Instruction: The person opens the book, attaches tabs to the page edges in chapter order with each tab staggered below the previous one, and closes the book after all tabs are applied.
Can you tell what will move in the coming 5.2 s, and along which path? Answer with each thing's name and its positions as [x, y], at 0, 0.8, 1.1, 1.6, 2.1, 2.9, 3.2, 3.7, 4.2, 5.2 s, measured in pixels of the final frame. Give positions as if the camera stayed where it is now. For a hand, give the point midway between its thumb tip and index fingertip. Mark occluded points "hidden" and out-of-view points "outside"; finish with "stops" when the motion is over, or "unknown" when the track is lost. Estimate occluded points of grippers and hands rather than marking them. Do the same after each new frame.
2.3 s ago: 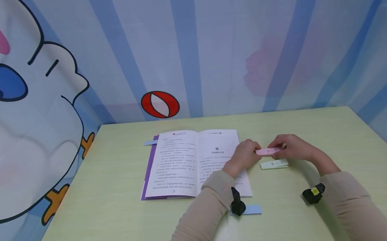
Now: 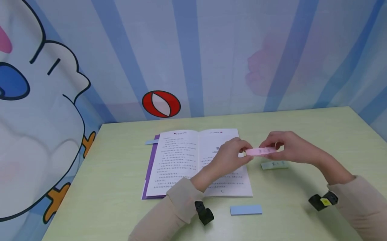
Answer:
pink sticky note pad: [261, 152] [255, 163] [253, 166] [252, 173] [251, 175] stops
pink tab with handwriting: [261, 151] [255, 161] [253, 166] [252, 172] [251, 174] stops
left hand: [248, 152] [243, 163] [241, 167] [239, 172] stops
right hand: [257, 152] [251, 161] [249, 166] [248, 171] [247, 173] [249, 171] [252, 167] [255, 165] stops

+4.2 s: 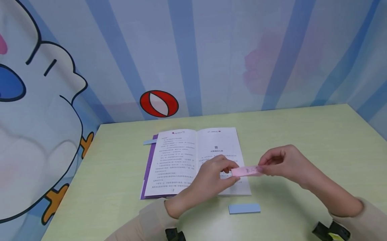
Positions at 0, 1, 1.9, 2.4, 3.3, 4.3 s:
pink sticky note pad: [247, 172] [247, 173] [245, 172] [245, 180] [248, 219] [245, 221]
pink tab with handwriting: [247, 171] [247, 171] [246, 170] [252, 156] stops
left hand: [236, 170] [235, 170] [233, 169] [233, 177] [237, 211] [233, 209]
right hand: [253, 165] [253, 166] [254, 164] [259, 153] stops

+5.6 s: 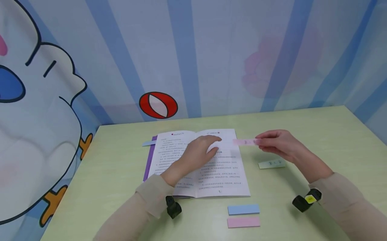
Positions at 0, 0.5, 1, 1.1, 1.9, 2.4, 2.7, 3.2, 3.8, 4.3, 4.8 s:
left hand: [218, 142] [220, 137] [225, 139] [226, 140] [230, 146] [233, 150] [234, 150] [236, 146] [231, 145] [230, 149] [231, 149]

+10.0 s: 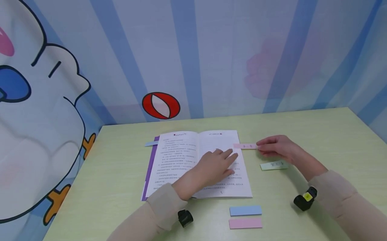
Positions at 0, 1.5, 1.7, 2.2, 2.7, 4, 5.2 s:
left hand: [232, 160] [221, 183] stops
right hand: [251, 144] [244, 163] [243, 164] [243, 165] [243, 166] [242, 164] [240, 162]

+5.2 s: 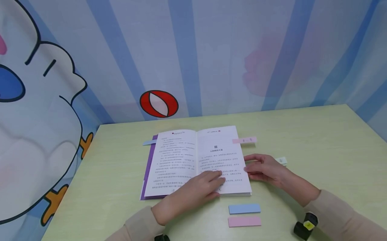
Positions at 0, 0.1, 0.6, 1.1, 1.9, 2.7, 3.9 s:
pink tab with handwriting: [245, 141] [245, 141] [245, 138] [245, 137] [242, 131] [234, 124] [213, 118]
left hand: [221, 181] [220, 181] [221, 182] [221, 182] [225, 175] [229, 160] [214, 146]
right hand: [239, 160] [239, 160] [239, 159] [239, 157] [236, 152] [229, 146] [212, 143]

